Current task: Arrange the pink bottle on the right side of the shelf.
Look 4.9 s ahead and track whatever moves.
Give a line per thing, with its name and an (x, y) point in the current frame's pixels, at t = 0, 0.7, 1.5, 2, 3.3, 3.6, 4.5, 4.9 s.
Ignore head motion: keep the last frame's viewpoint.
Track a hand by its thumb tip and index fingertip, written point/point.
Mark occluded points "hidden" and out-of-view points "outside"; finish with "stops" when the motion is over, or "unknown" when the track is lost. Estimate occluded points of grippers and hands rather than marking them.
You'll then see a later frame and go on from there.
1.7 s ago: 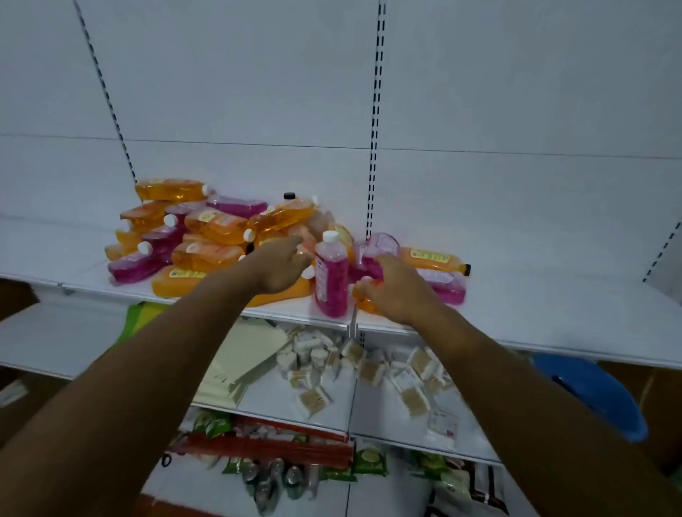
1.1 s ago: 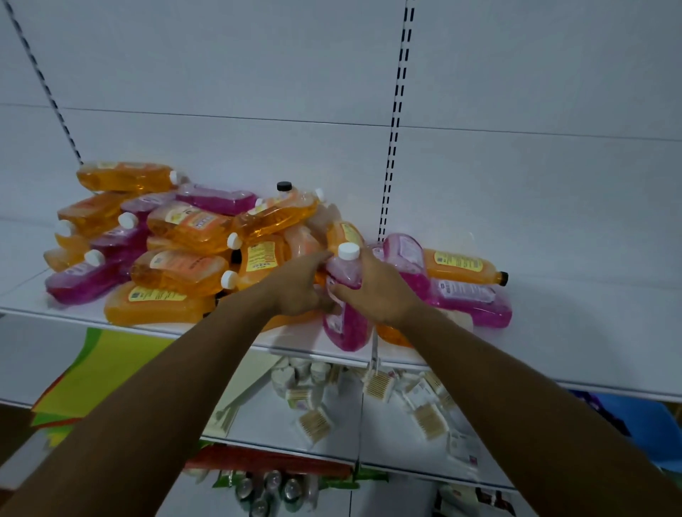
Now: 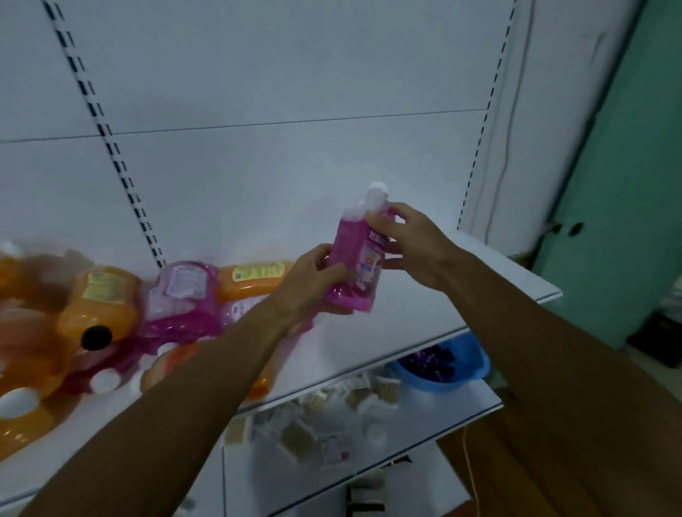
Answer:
pink bottle with white cap: (359, 254) (458, 211) stops
pink bottle with white cap: (247, 312) (247, 312) (247, 312) (247, 312) (376, 260) (424, 251) (484, 229) (482, 225)
left hand: (351, 277)/(352, 257) (458, 231)/(445, 218) (407, 237)/(395, 218) (273, 291)/(253, 268) (370, 243)/(334, 221) (415, 235)/(405, 223) (497, 224)/(479, 197) (484, 229)/(470, 196)
right hand: (366, 213)/(367, 214) (450, 204)/(466, 180) (412, 202)/(426, 166) (271, 284)/(260, 261) (391, 277)/(383, 250) (444, 249)/(413, 257) (480, 247)/(482, 235) (487, 236)/(504, 226)

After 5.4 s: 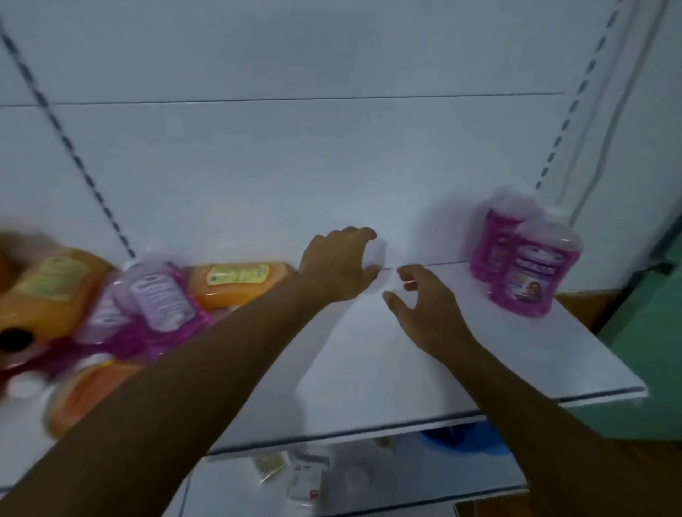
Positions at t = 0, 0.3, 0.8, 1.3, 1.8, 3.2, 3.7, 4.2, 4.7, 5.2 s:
pink bottle with white cap: (162, 304) (162, 304) (157, 307) (193, 283) (392, 278) (549, 290) stops
pink bottle with white cap: (104, 318) (104, 318) (104, 318) (104, 318) (104, 318) (104, 318) (104, 318) (82, 312) (112, 304) (126, 296)
left hand: (381, 260)/(372, 230) (205, 266)/(189, 234) (141, 276)/(135, 283) (189, 253)/(169, 226) (391, 267)/(379, 222) (408, 269)/(396, 245) (171, 299)/(157, 271) (143, 332)/(136, 300) (173, 341)/(166, 299) (166, 339)/(174, 280)
right hand: (382, 291)/(396, 269) (217, 297)/(228, 280) (130, 337)/(166, 301) (171, 315)/(209, 272) (369, 304)/(407, 273) (405, 311)/(435, 287) (230, 308)/(248, 280) (158, 326)/(169, 305) (173, 318)/(174, 309) (186, 322)/(155, 304)

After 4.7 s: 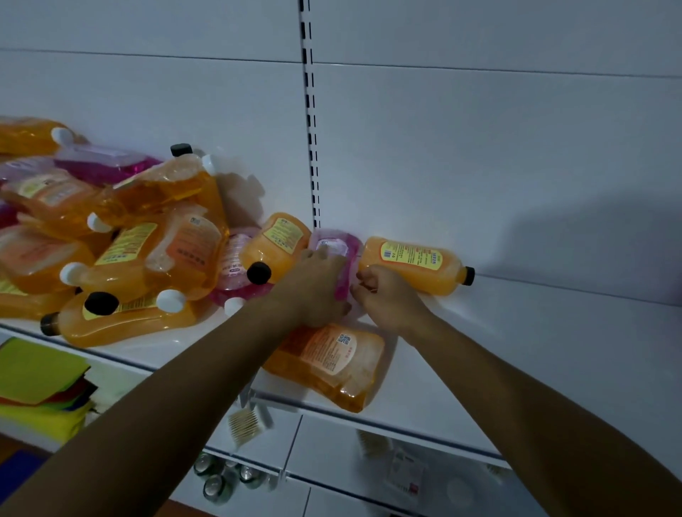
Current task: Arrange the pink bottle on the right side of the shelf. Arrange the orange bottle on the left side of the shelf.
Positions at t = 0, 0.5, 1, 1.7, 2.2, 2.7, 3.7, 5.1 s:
pink bottle with white cap: (334, 259) (341, 255) (356, 237) (553, 257) outside outside hidden hidden
orange bottle with white cap: (190, 250) (190, 250) (190, 250) hidden hidden hidden (208, 334) (165, 235)
left hand: (350, 304)/(345, 263) (341, 300)/(355, 246) (332, 214)/(328, 205) (495, 279)/(511, 252) (624, 312)/(639, 293) (623, 315)/(621, 270) (244, 274)/(234, 243) (105, 222)/(143, 233)
right hand: (354, 283)/(352, 274) (364, 290)/(342, 266) (328, 261)/(361, 201) (510, 252)/(567, 221) (658, 292)/outside (664, 280)/outside (337, 277)/(345, 253) (168, 244)/(175, 184)

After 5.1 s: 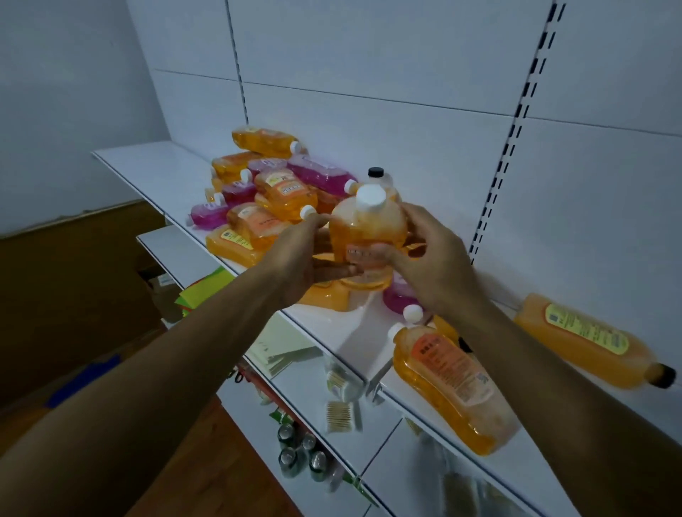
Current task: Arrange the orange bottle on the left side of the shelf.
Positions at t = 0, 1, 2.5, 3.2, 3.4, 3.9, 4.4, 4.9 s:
orange bottle with white cap: (368, 237) (149, 186) (157, 135) (166, 131) stops
left hand: (331, 216)/(349, 230) (124, 180)/(133, 175) (147, 133)/(149, 129) (160, 130)/(159, 127) (155, 136)/(147, 131) (168, 158)/(176, 154) (189, 156)/(200, 149) (218, 142)/(226, 128)
right hand: (372, 244)/(387, 201) (133, 152)/(152, 152) (142, 126)/(157, 118) (160, 130)/(168, 113) (159, 132)/(171, 120) (164, 144)/(183, 134) (182, 140)/(202, 129) (233, 144)/(256, 137)

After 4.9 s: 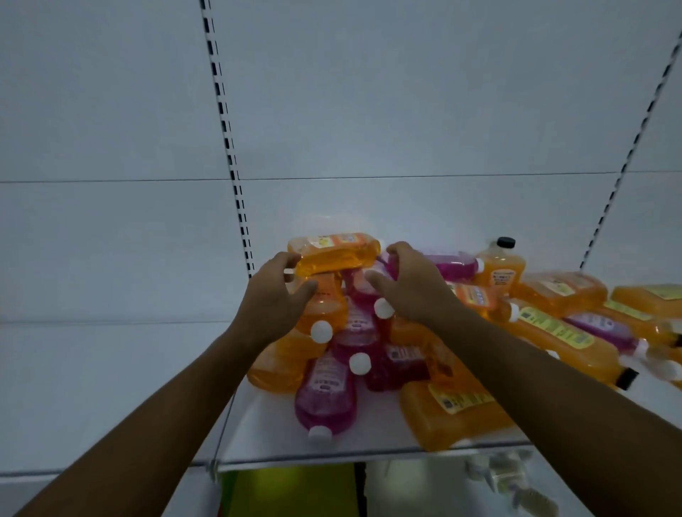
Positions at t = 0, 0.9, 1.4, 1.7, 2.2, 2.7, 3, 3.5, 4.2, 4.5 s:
orange bottle with white cap: (335, 253) (302, 230) (90, 308) outside outside outside stops
left hand: (318, 276)/(301, 252) (287, 251)/(260, 211) (82, 345)/(18, 312) outside outside outside outside (82, 331)/(67, 311) (312, 334)/(306, 276) (324, 334)/(315, 272)
right hand: (366, 270)/(382, 249) (312, 246)/(334, 203) (81, 281)/(130, 267) outside outside outside outside (51, 292)/(80, 251) (306, 277)/(321, 262) (321, 274)/(321, 266)

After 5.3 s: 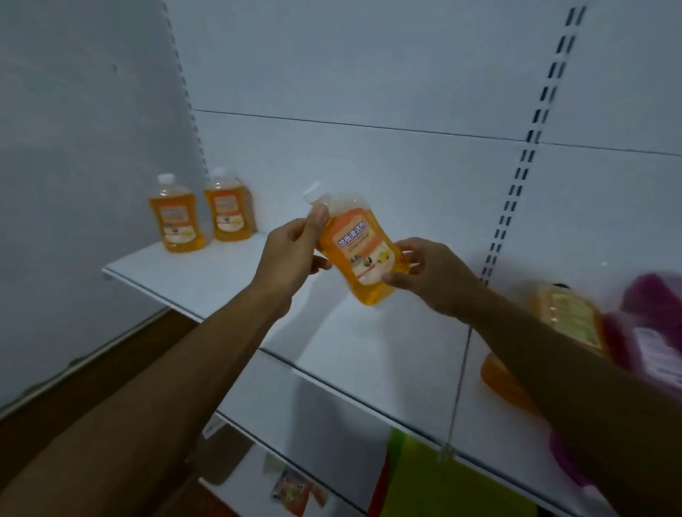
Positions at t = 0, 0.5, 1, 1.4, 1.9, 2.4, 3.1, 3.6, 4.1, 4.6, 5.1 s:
orange bottle with white cap: (357, 247) (181, 236) (145, 229) (142, 230) (142, 230) hidden hidden hidden hidden hidden hidden
orange bottle with white cap: outside outside outside outside outside outside outside outside outside outside (559, 251)
left hand: (321, 203)/(337, 227) (175, 222)/(169, 207) (140, 217)/(134, 206) (145, 218)/(109, 188) (337, 228)/(326, 196) (542, 293)/(531, 246) outside outside outside outside (542, 304)/(514, 234)
right hand: (381, 280)/(385, 253) (198, 270)/(212, 259) (160, 260)/(169, 247) (189, 259)/(209, 240) (358, 271)/(379, 238) (562, 308)/(593, 274) outside outside outside outside (549, 228)/(609, 187)

